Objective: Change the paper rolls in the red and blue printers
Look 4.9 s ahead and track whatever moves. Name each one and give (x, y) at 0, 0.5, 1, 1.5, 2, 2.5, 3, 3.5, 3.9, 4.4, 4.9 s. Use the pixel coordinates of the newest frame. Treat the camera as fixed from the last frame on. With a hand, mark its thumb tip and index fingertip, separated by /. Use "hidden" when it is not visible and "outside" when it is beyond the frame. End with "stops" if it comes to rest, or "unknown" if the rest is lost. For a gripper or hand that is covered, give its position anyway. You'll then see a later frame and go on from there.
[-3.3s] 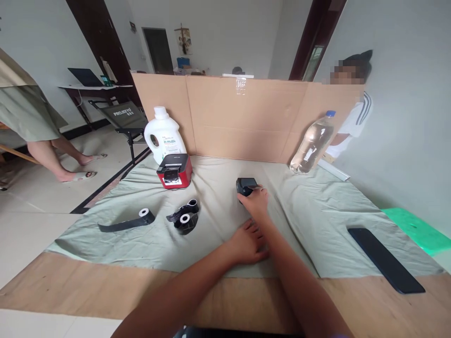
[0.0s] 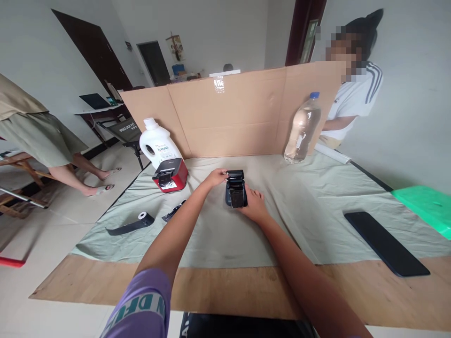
black paper roll with white core: (184, 205) (184, 205) (184, 205) (184, 205) (184, 205) (184, 205) (184, 205) (184, 205) (183, 205) (203, 192) (229, 185)
black paper roll with white core: (236, 187) (236, 187) (225, 177) (151, 211) (149, 216) (155, 218) stops
left hand: (229, 177)/(232, 176) (234, 188)/(237, 185) (223, 181)/(224, 176) (160, 211)/(153, 214) (156, 217)/(147, 212) (160, 220)/(153, 214) (171, 220)/(174, 212) (176, 216)/(177, 211) (181, 208)/(188, 202) (197, 189)/(194, 184) (233, 197)/(227, 185)
right hand: (235, 205)/(243, 185) (236, 205)/(244, 185) (235, 204)/(244, 185) (235, 204)/(243, 184) (235, 204)/(242, 184) (235, 204)/(243, 184) (235, 204)/(242, 185) (236, 204)/(242, 185) (236, 203)/(242, 185) (236, 188)/(237, 176) (230, 181)/(224, 180)

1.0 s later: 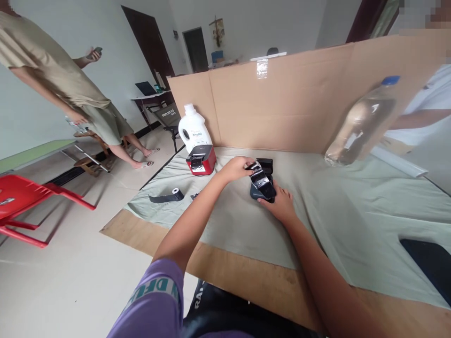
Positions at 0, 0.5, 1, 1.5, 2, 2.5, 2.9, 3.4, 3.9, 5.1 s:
black paper roll with white core: (211, 189) (211, 189) (211, 189) (211, 189) (211, 189) (211, 189) (210, 189) (231, 180) (256, 178) (261, 184)
black paper roll with white core: (254, 169) (183, 189) (181, 193) (185, 195) stops
left hand: (251, 172)/(253, 168) (190, 190)/(184, 192) (187, 194)/(179, 189) (189, 198)/(184, 191) (199, 200)/(202, 193) (203, 197)/(205, 193) (208, 191)/(214, 187) (226, 176)/(223, 171) (260, 191)/(255, 177) (257, 198)/(260, 188)
right hand: (260, 198)/(272, 181) (260, 198)/(271, 180) (260, 198)/(270, 179) (260, 198)/(271, 179) (259, 198)/(270, 180) (260, 198)/(270, 180) (261, 198)/(270, 181) (266, 182)/(268, 170) (258, 174)/(252, 172) (265, 173)/(265, 168)

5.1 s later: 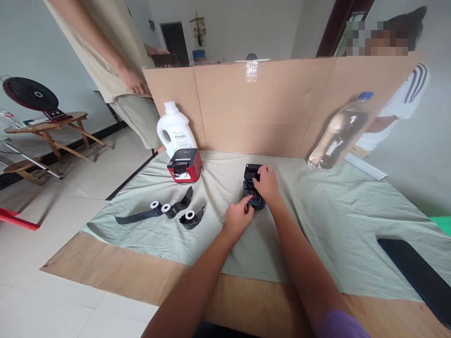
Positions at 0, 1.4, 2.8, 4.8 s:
dark blue label printer: (253, 189) (253, 192) (254, 192) (339, 186)
left hand: (250, 207)/(252, 196) (252, 209)/(255, 200) (251, 200)/(246, 188) (331, 194)/(316, 182)
right hand: (255, 179)/(256, 174) (251, 187)/(247, 179) (259, 189)/(254, 178) (378, 181)/(371, 175)

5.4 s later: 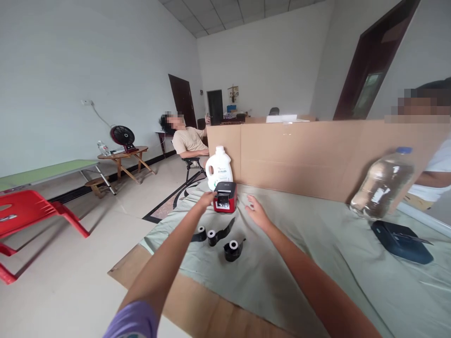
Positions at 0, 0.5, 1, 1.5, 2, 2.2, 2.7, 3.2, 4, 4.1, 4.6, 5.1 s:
red and black label printer: (225, 197) (245, 197) (270, 196) (300, 234) (303, 236) (304, 237) (305, 236) (306, 239) (304, 239) (304, 239) (296, 229) (289, 225)
black paper roll with white core: hidden hidden hidden hidden hidden hidden hidden (303, 238) (301, 228) (300, 222) (245, 198) (234, 203)

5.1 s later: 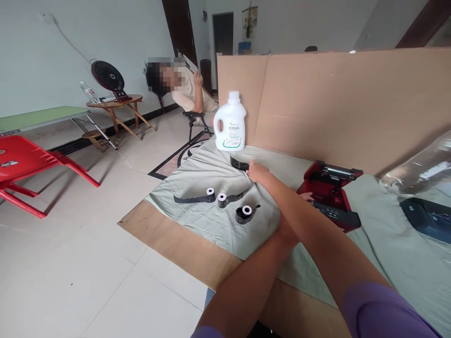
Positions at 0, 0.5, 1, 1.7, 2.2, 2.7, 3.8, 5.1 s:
red and black label printer: (330, 199) (330, 203) (340, 207) (441, 219) (441, 219) (441, 219) (365, 202) (370, 210)
black paper roll with white core: (223, 200) (223, 200) (234, 177) (325, 184) (295, 197) (295, 201) (317, 202) hidden
black paper roll with white core: (246, 167) (262, 170) stops
left hand: (316, 209)/(317, 199) (317, 212)/(316, 200) (315, 210)/(315, 200) (287, 187)/(287, 181) (310, 204)/(289, 184) (303, 207)/(290, 193) (324, 223)/(334, 217) (332, 223)/(328, 200)
right hand: (246, 170)/(248, 165) (209, 189)/(211, 186) (237, 178)/(240, 174) (339, 175)/(343, 188) (310, 192)/(312, 198) (305, 203)/(306, 199) (324, 198)/(317, 197) (350, 206)/(345, 191)

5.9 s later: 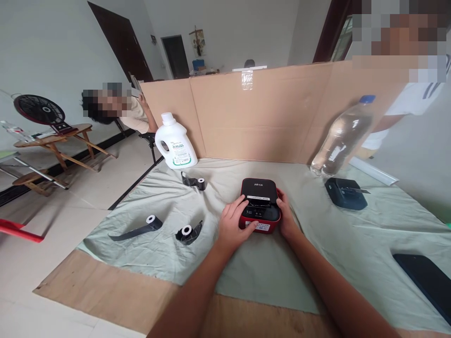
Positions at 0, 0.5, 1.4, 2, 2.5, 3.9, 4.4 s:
red and black label printer: (259, 205) (260, 206) (260, 208) (261, 207) (263, 207) (161, 176) (166, 173)
black paper roll with white core: (200, 184) (200, 184) (198, 182) (204, 182) (187, 194) (181, 210) (181, 210)
left hand: (255, 219)/(249, 202) (254, 219)/(249, 201) (194, 187)/(197, 179) (205, 188)/(211, 176) (194, 196)/(194, 193) (168, 169)/(171, 168) (163, 168)/(168, 168)
right hand: (277, 199)/(274, 189) (274, 202)/(276, 191) (276, 199)/(274, 192) (276, 198)/(274, 192) (276, 198)/(274, 192) (176, 185)/(183, 166) unknown

